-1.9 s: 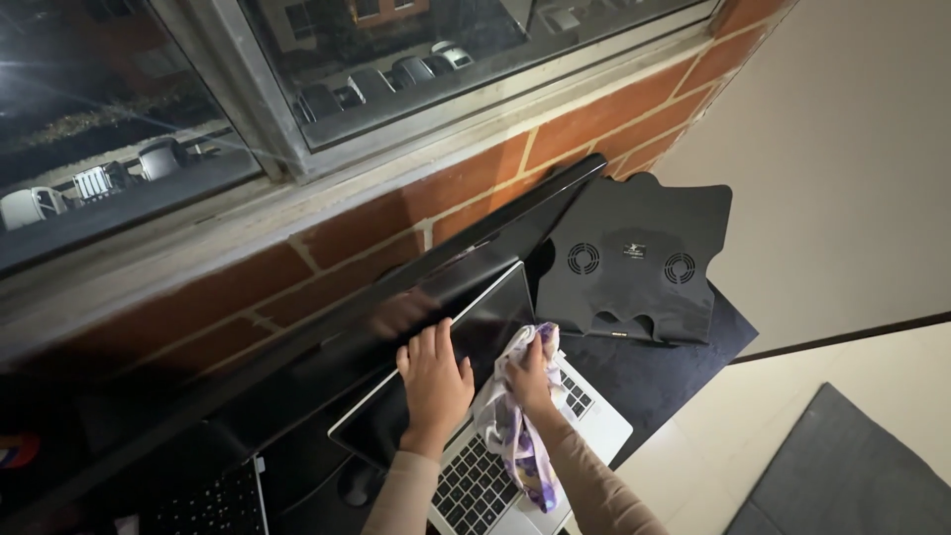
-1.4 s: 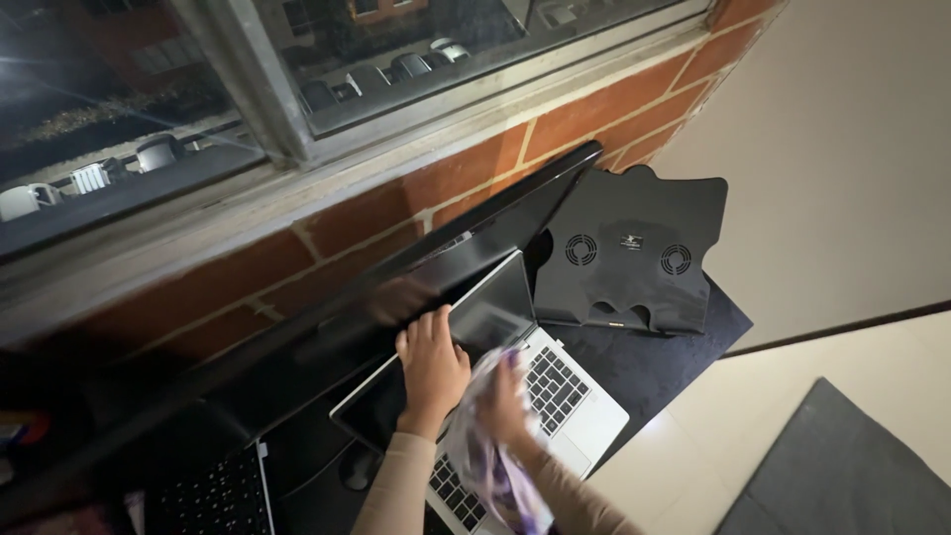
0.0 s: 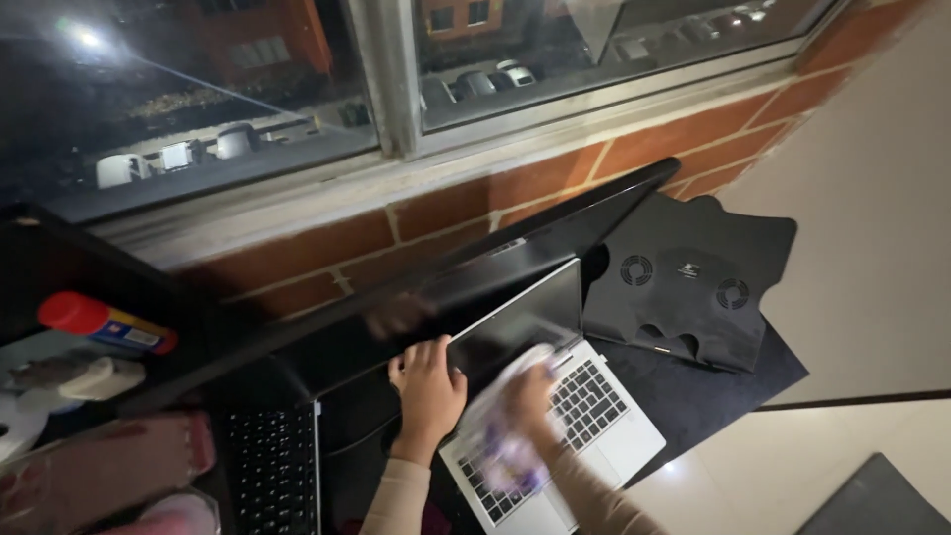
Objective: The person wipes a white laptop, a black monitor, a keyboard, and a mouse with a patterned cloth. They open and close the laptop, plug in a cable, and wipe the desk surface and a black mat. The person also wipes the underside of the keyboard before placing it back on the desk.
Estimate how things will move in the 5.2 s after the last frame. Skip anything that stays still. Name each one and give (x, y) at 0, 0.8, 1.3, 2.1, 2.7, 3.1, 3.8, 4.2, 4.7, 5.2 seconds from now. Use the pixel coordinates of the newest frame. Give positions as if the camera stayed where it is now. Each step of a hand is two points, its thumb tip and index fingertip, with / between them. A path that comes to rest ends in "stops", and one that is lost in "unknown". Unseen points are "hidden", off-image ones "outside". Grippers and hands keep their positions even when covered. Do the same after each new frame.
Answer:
white and purple patterned cloth: (502, 424) (464, 427) (495, 401) (608, 397) (504, 460) (486, 487) (381, 505) stops
left hand: (453, 371)/(448, 340) (400, 378)/(408, 362) (392, 389)/(397, 379) (436, 507)/(425, 479) (430, 526)/(426, 497) outside/(427, 511) outside outside outside outside/(484, 528)
right hand: (517, 385)/(523, 380) (443, 421)/(426, 389) (511, 386)/(530, 356) (613, 431)/(592, 411) (498, 501)/(478, 480) outside/(474, 525) (415, 533)/(385, 516) outside outside (554, 385)/(542, 364)

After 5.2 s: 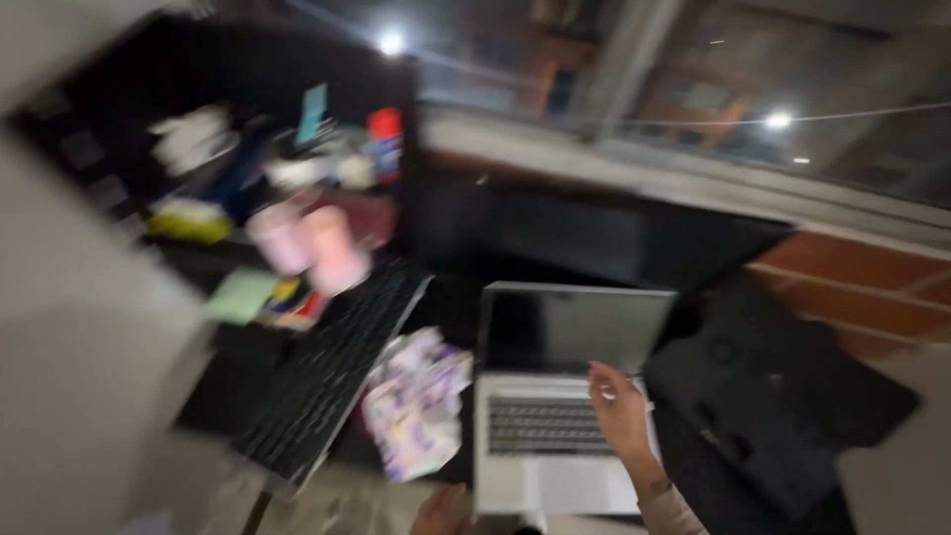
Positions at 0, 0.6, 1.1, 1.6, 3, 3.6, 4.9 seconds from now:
white laptop: (562, 386) (546, 390) (646, 444) (824, 402) (790, 363) stops
white and purple patterned cloth: (416, 401) (416, 401) (416, 401) (416, 401) (416, 401) (420, 391) (589, 343)
left hand: (478, 505)/(462, 470) (462, 422)/(457, 438) (539, 416)/(538, 408) (699, 354)/(683, 345) (666, 378)/(641, 346) (483, 412)/(460, 380) (512, 444)/(511, 435)
right hand: (590, 382)/(589, 362) (645, 318)/(644, 317) (842, 421)/(836, 434) outside outside (690, 441)/(712, 426) (586, 337)/(606, 326)

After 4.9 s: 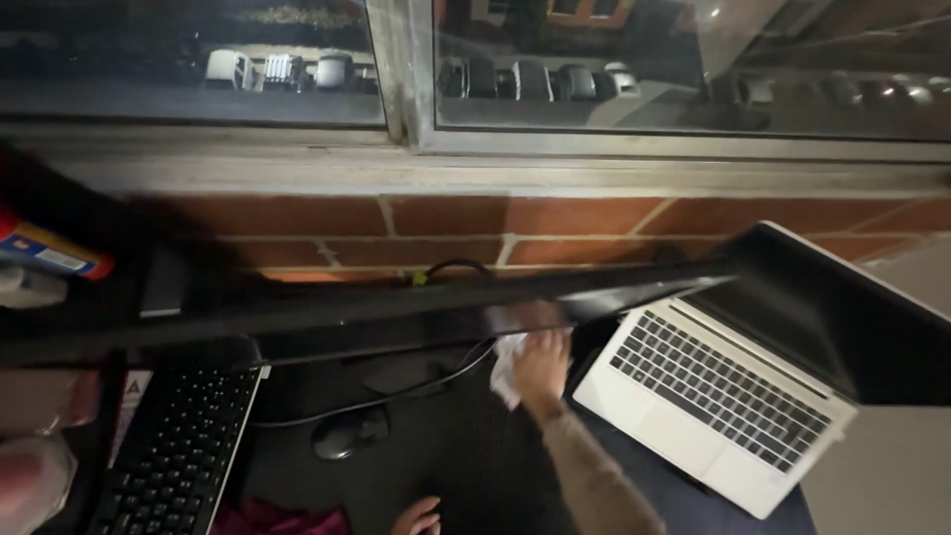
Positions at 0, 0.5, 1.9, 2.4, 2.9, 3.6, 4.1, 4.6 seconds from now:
white and purple patterned cloth: (514, 367) (524, 371) (462, 478) stops
thick black cable: (389, 397) (389, 397) (467, 407) (456, 430) (587, 459) (737, 366) (933, 196) (833, 407)
black computer mouse: (351, 432) (351, 432) (378, 462) (366, 462) (366, 462) hidden hidden hidden
left hand: (448, 503)/(448, 483) (395, 523)/(396, 497) (381, 464)/(361, 422) (370, 463)/(377, 467) (451, 509)/(443, 504) (709, 505)/(725, 472) (841, 378)/(834, 348) (675, 399)/(673, 399)
right hand: (513, 348)/(534, 327) (507, 392)/(527, 361) (498, 398)/(496, 381) (530, 406)/(541, 379) (642, 397)/(630, 374) (780, 421)/(767, 380) outside (901, 450)/(893, 449)

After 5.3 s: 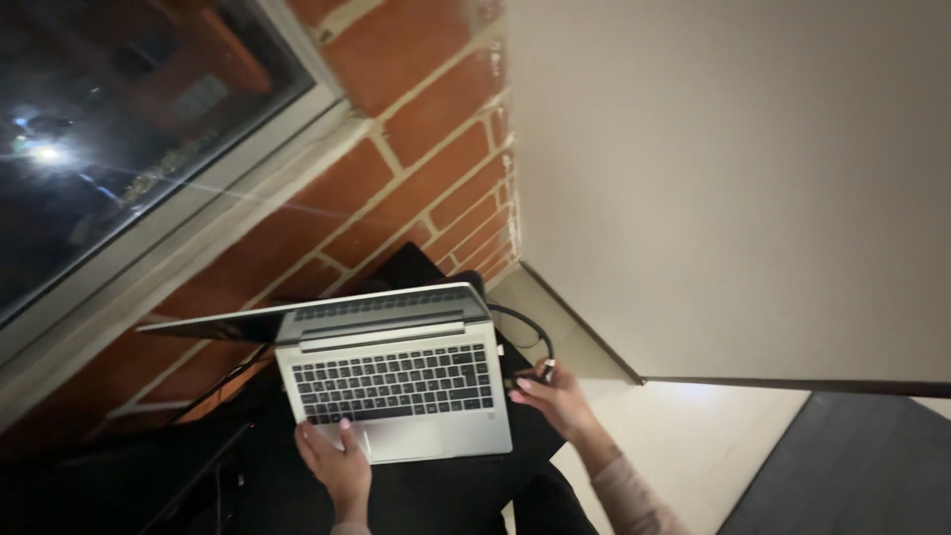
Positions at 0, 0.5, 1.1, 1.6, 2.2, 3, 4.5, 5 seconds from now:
thick black cable: (532, 325) (535, 329) (532, 320) (526, 318) (531, 318) (519, 288) stops
thin black charger cable: hidden hidden hidden hidden hidden (511, 353) (549, 276) (493, 195)
left hand: (342, 421)/(301, 421) (327, 431)/(296, 433) (318, 439)/(303, 436) (317, 440)/(302, 437) (397, 468)/(349, 455) (574, 402)/(571, 384) unknown
right hand: (522, 383)/(539, 374) (518, 377)/(532, 373) (520, 370)/(533, 371) (511, 371)/(531, 371) (546, 375)/(562, 360) (559, 376)/(551, 368) (569, 275)/(563, 267) (531, 193)/(518, 158)

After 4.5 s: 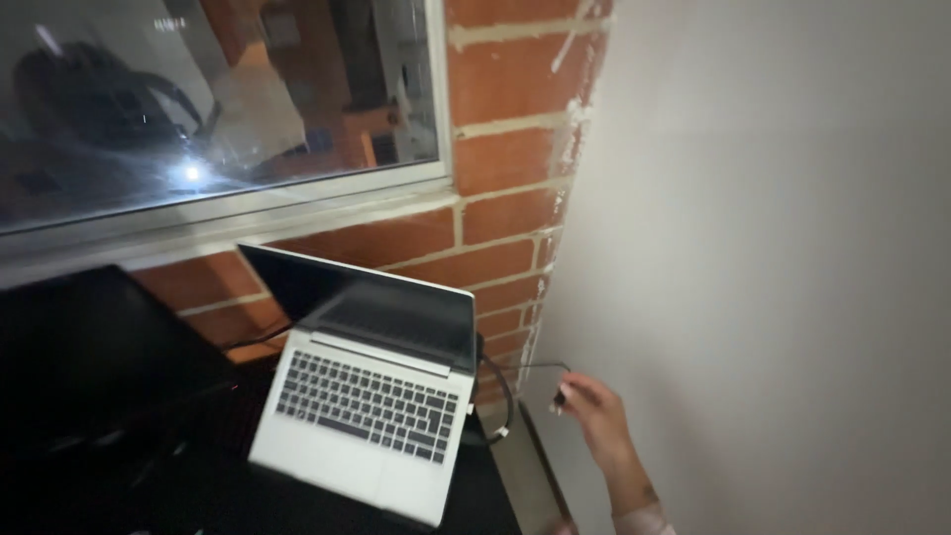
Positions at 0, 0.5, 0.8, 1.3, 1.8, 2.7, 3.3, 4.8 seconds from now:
white laptop: (379, 361) (379, 361) (379, 361) (379, 361) (379, 361) (399, 355) (393, 348) (393, 349)
thin black charger cable: (547, 366) (527, 251) (514, 344) (492, 414) (497, 391) (518, 393) stops
right hand: (565, 384)/(563, 376) (557, 271)/(557, 241) (525, 343)/(537, 325) (492, 425)/(499, 412) (496, 412)/(497, 413) (496, 419)/(499, 418) (468, 467)/(480, 448) outside/(471, 519)

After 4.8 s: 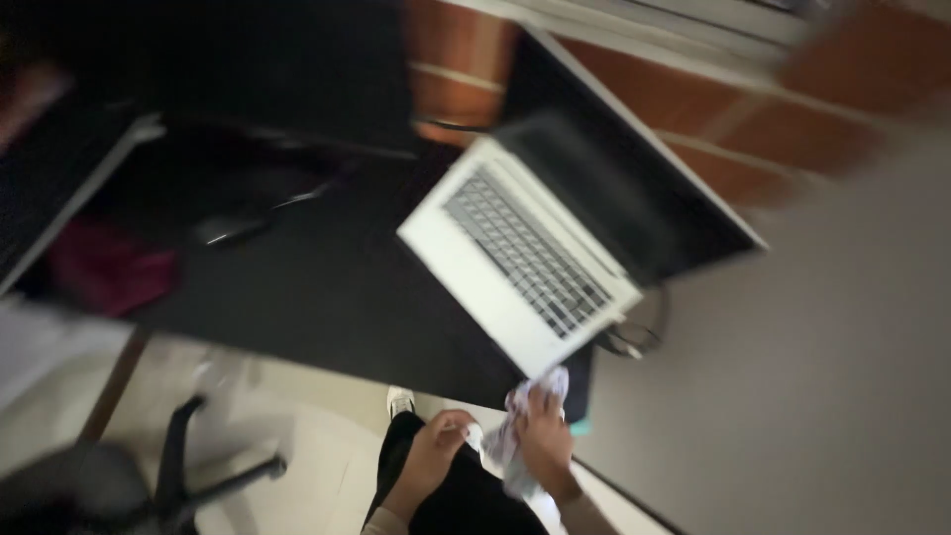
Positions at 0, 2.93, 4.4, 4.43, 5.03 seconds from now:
white and purple patterned cloth: (528, 428) (300, 281) (377, 376) (379, 378) (410, 340)
black computer mouse: (233, 223) hidden (370, 287) (369, 282) (375, 356)
left hand: (464, 428)/(471, 424) (292, 282)/(326, 273) (386, 297)/(361, 285) (384, 295)/(359, 284) (367, 385)/(377, 327)
right hand: (519, 414)/(533, 385) (268, 289)/(294, 264) (388, 347)/(405, 330) (394, 349)/(410, 332) (406, 305)/(401, 284)

